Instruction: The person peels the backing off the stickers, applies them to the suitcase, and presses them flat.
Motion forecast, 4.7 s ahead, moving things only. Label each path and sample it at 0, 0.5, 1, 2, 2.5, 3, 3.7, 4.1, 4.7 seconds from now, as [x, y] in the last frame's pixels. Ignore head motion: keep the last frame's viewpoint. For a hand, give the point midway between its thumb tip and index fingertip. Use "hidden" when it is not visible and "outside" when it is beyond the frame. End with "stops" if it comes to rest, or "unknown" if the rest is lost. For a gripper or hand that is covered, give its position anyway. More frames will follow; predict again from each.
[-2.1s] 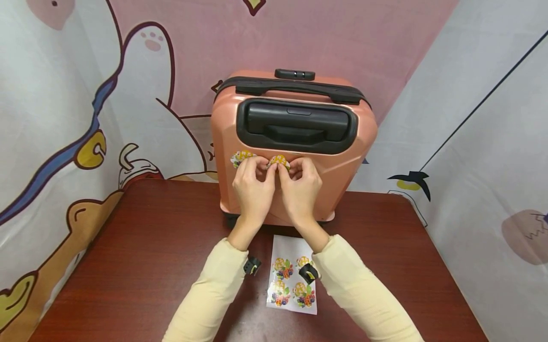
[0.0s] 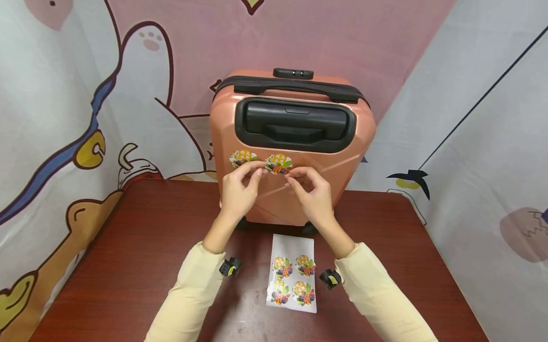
right hand: [295, 176] [291, 177] [286, 164] [285, 168] [284, 171] [281, 174] [283, 173] [289, 165] [294, 173]

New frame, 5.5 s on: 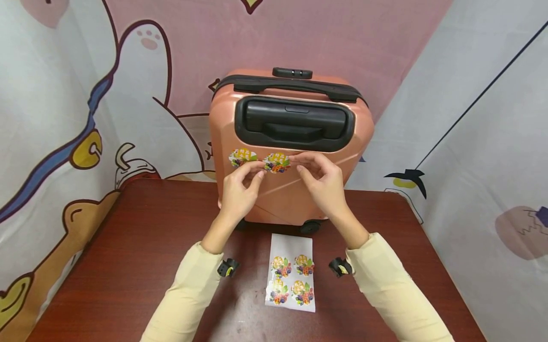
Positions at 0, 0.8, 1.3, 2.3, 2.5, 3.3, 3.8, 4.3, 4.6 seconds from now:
left hand: [270, 168] [270, 172] [272, 181] [276, 218] [276, 225] [274, 249] [275, 253] stops
right hand: [301, 163] [301, 172] [305, 183] [311, 224] [312, 232] [323, 256] stops

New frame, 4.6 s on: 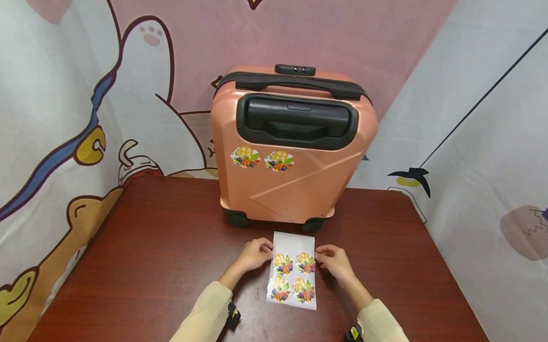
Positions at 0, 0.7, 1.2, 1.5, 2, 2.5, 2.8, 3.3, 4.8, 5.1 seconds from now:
right hand: [322, 254] [321, 254] [321, 253] [321, 252] [321, 253] [321, 251] [320, 247] [305, 252] [302, 256] [301, 256]

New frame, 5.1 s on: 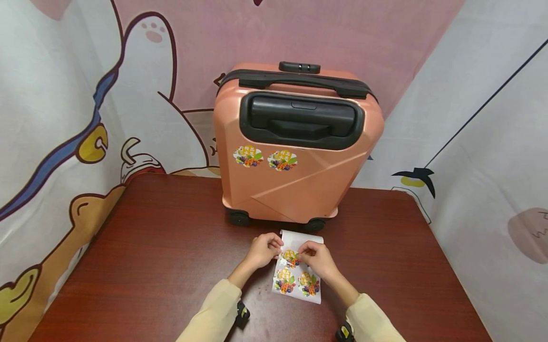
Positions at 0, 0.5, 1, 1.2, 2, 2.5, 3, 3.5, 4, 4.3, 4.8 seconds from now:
colorful fruit sticker: [290, 258] [292, 258] [293, 257] [292, 255] [290, 252] [287, 248] [284, 235] [277, 221] [269, 210] [265, 205] [261, 198]
left hand: [287, 249] [286, 250] [284, 250] [285, 251] [283, 248] [283, 247] [281, 235] [275, 221] [269, 211] [264, 205] [260, 198]
right hand: [304, 257] [307, 258] [308, 258] [308, 257] [304, 253] [301, 248] [299, 237] [291, 223] [282, 213] [277, 209] [273, 201]

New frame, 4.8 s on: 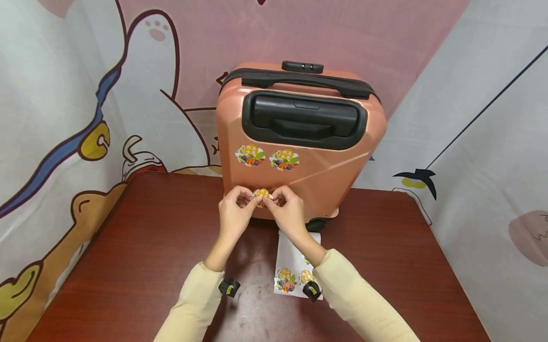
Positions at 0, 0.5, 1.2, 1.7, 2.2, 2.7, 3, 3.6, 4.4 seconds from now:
colorful fruit sticker: [262, 198] [257, 189] [250, 180] [247, 177] stops
left hand: [262, 197] [258, 189] [250, 181] [247, 178] [246, 176] [246, 176] [246, 176] [245, 175] [239, 177]
right hand: [274, 200] [270, 191] [263, 185] [260, 181] [259, 180] [259, 179] [260, 180] [262, 181] [271, 187]

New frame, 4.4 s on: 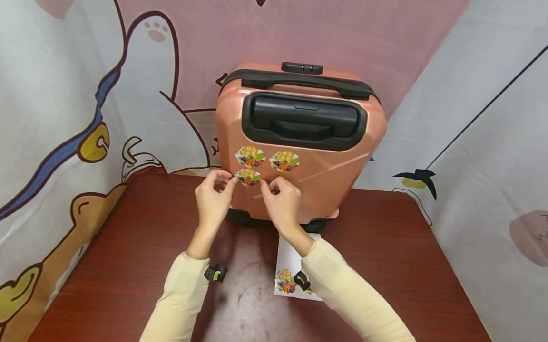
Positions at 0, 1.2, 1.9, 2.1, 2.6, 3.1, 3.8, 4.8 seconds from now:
right hand: [271, 187] [251, 180] [251, 190] [250, 181] [253, 194] [254, 183] [258, 182] [266, 186]

